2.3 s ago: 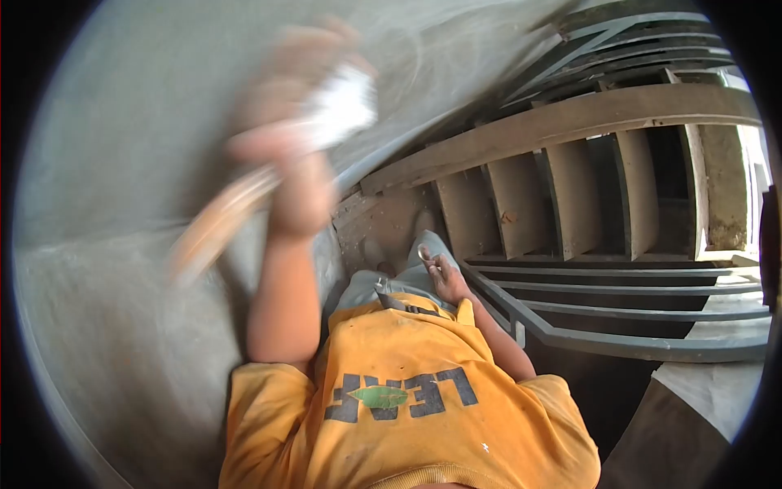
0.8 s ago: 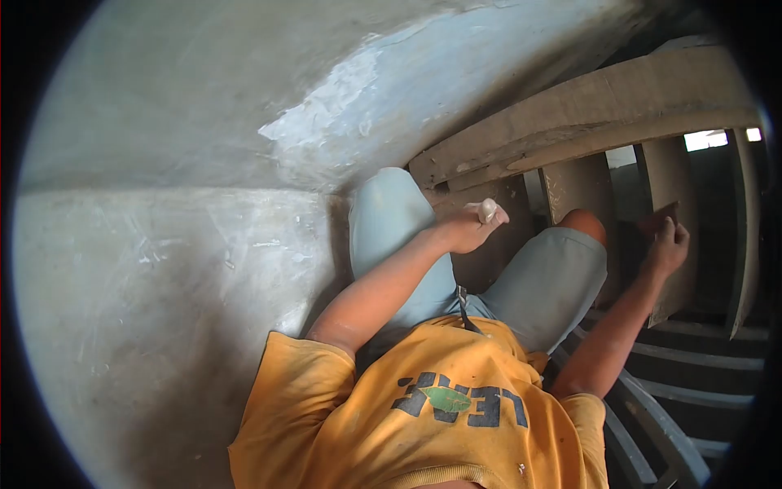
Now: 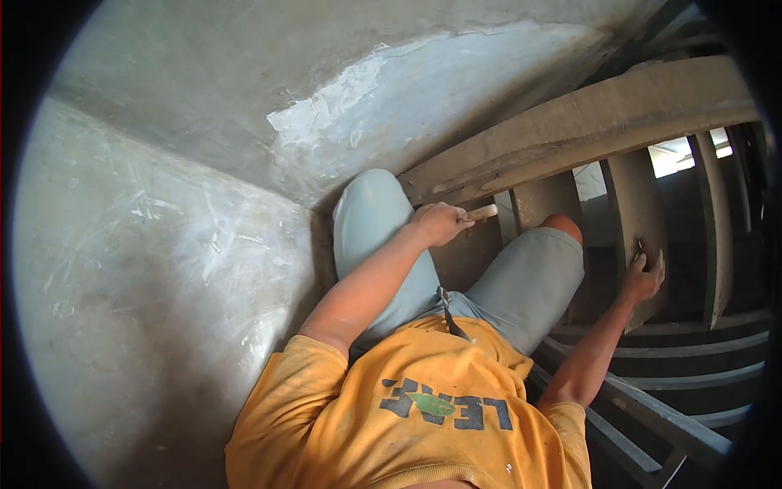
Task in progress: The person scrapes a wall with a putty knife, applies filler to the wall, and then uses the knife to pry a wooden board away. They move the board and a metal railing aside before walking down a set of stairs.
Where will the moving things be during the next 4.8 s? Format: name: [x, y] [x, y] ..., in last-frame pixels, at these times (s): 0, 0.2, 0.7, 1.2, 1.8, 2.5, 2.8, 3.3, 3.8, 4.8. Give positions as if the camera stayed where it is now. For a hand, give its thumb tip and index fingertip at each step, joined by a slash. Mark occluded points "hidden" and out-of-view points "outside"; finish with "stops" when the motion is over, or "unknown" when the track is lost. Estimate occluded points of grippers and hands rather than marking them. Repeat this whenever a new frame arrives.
putty knife with wooden handle: [470, 216] [466, 223] [451, 179] [451, 102] [462, 87] [469, 86] [480, 73] [459, 80] [404, 144] [341, 161]
left hand: [472, 224]/[460, 223] [462, 227]/[456, 223] [446, 187]/[440, 156] [449, 175]/[436, 149] [451, 178]/[444, 157] [449, 179]/[445, 155] [450, 182]/[444, 174] [449, 181]/[445, 176] [417, 161]/[422, 147] [328, 128]/[351, 145]
right hand: [643, 254]/[660, 247] [575, 237]/[591, 213] [461, 204]/[462, 177] [444, 119]/[464, 86] [462, 92]/[476, 64] [463, 98]/[477, 72] [470, 86]/[483, 61] [456, 92]/[470, 66] [406, 165]/[407, 135] [325, 231]/[326, 162]

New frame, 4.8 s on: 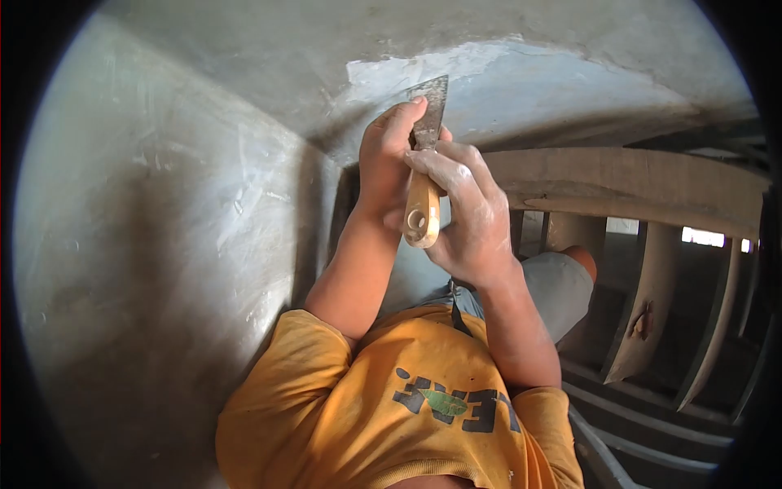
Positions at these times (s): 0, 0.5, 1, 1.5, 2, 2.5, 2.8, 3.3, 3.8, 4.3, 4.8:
putty knife with wooden handle: [425, 149] [403, 118] [401, 125] [460, 141] [446, 151] [448, 140] [443, 140] [451, 135] [437, 132] stops
left hand: [415, 102]/[435, 130] [410, 127]/[428, 119] [405, 123]/[414, 132] [447, 108]/[457, 128] [435, 116]/[436, 136] [432, 103]/[436, 127] [432, 107]/[434, 127] [436, 102]/[437, 126] [431, 101]/[433, 119] [435, 97]/[440, 118] [427, 95]/[436, 113]
right hand: [385, 227]/[414, 149] [390, 120]/[422, 126] [387, 134]/[415, 124] [446, 136]/[460, 134] [434, 145]/[447, 145] [425, 138]/[451, 133] [423, 139]/[443, 133] [429, 134]/[450, 133] [428, 130]/[451, 125] [429, 131]/[453, 132] [425, 130]/[446, 131]

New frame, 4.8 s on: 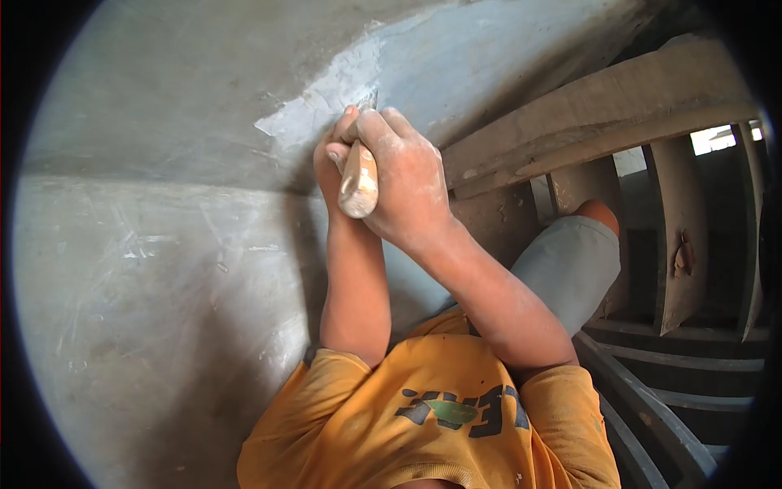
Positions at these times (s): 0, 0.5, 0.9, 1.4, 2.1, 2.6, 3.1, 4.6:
putty knife with wooden handle: [362, 141] [367, 143] [381, 144] [384, 141] [382, 152] [376, 146] [398, 132] [407, 82]
left hand: [345, 114]/[360, 126] [357, 111]/[370, 127] [363, 113]/[372, 127] [367, 113]/[377, 127] [353, 124]/[376, 135] [358, 114]/[378, 126] [370, 111]/[384, 124] [308, 103]/[349, 124]
right hand: [335, 150]/[355, 142] [344, 148]/[369, 143] [354, 147]/[375, 146] [362, 138]/[381, 141] [350, 159]/[373, 154] [350, 144]/[385, 129] [373, 122]/[397, 127] [367, 80]/[384, 98]

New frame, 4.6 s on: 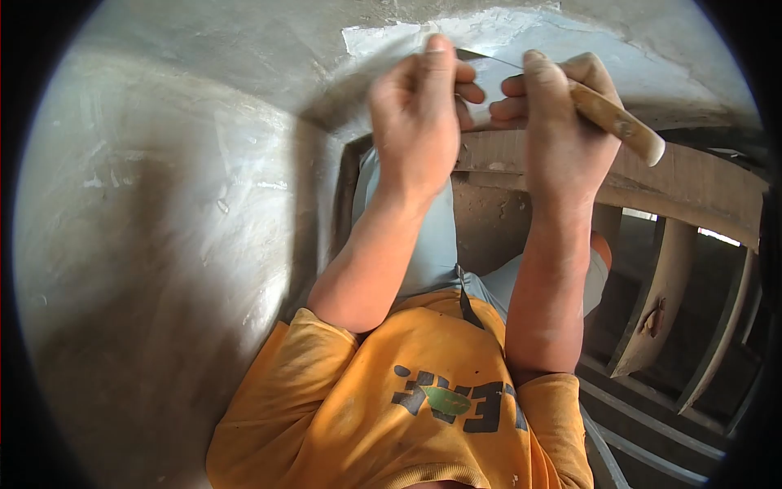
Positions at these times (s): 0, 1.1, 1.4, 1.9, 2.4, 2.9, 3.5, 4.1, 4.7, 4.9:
putty knife with wooden handle: [565, 88] [582, 105] [601, 97] [545, 99] [509, 100] [535, 92] [586, 107] [576, 90] [563, 68] [571, 59]
left hand: [434, 39]/[466, 87] [459, 111]/[458, 118] [459, 114]/[457, 120] [468, 114]/[461, 120] [467, 61]/[484, 87] [477, 55]/[486, 75] [477, 84]/[485, 90] [292, 35]/[302, 30] [307, 32]/[303, 39] [321, 34]/[315, 35]
right hand: [520, 57]/[525, 85] [565, 65]/[569, 90] [565, 60]/[572, 87] [517, 62]/[533, 99] [473, 80]/[507, 102] [525, 83]/[527, 58] [528, 76]/[527, 74] [520, 71]/[523, 66] [522, 61]/[528, 57] [518, 60]/[530, 55]

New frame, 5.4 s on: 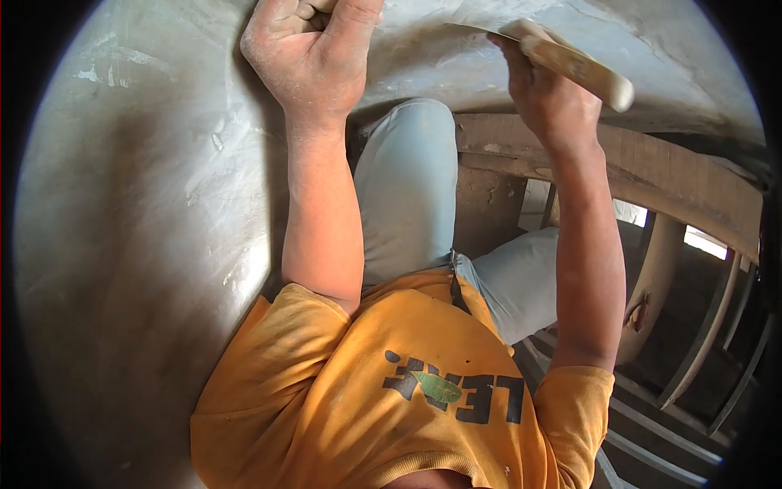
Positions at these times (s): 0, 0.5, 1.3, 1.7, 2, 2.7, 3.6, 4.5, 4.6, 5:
putty knife with wooden handle: [528, 44] [501, 45] [478, 61] [484, 40] [475, 52] [482, 45] [491, 27] [500, 52] [499, 52] [517, 74]
left hand: outside [391, 6]/outside [439, 43]/[445, 37] [438, 30]/[438, 27] [440, 43]/[436, 42] [441, 33]/[434, 30] [447, 21]/[440, 22] [454, 39]/[450, 36] [453, 41]/[450, 38] [469, 66]/[463, 55]
right hand: [497, 36]/[509, 36] [508, 49]/[497, 43] [478, 60]/[482, 52] [487, 38]/[480, 28] [488, 50]/[477, 45] [480, 40]/[482, 33] [488, 34]/[487, 30] [507, 55]/[499, 54] [505, 53]/[500, 50] [513, 75]/[517, 75]

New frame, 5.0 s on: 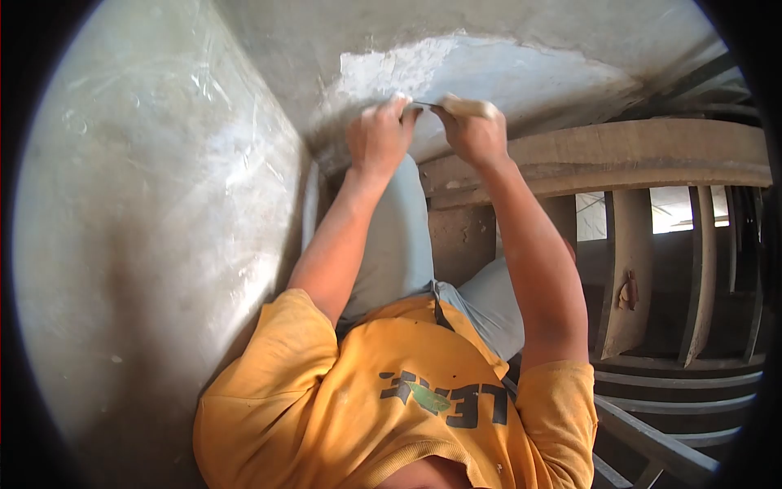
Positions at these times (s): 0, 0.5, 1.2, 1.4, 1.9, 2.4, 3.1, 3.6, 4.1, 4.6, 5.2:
putty knife with wooden handle: [445, 106] [541, 232] [527, 233] [521, 232] [521, 233] [520, 235] [518, 237] [507, 237] [508, 233] stops
left hand: [409, 108]/[404, 102] [452, 211]/[452, 190] [422, 186]/[412, 170] [412, 178]/[403, 162] [409, 174]/[407, 158] [400, 180]/[407, 169] [396, 194]/[405, 175] [397, 194]/[400, 187] [392, 186]/[395, 187] [393, 189]/[398, 190] [385, 194]/[388, 193]
right hand: [442, 108]/[446, 108] [519, 222]/[517, 223] [508, 227]/[513, 226] [503, 228]/[509, 225] [505, 228]/[508, 226] [504, 229]/[508, 226] [499, 233]/[503, 230] [487, 235]/[491, 234] [484, 232]/[490, 230] stops

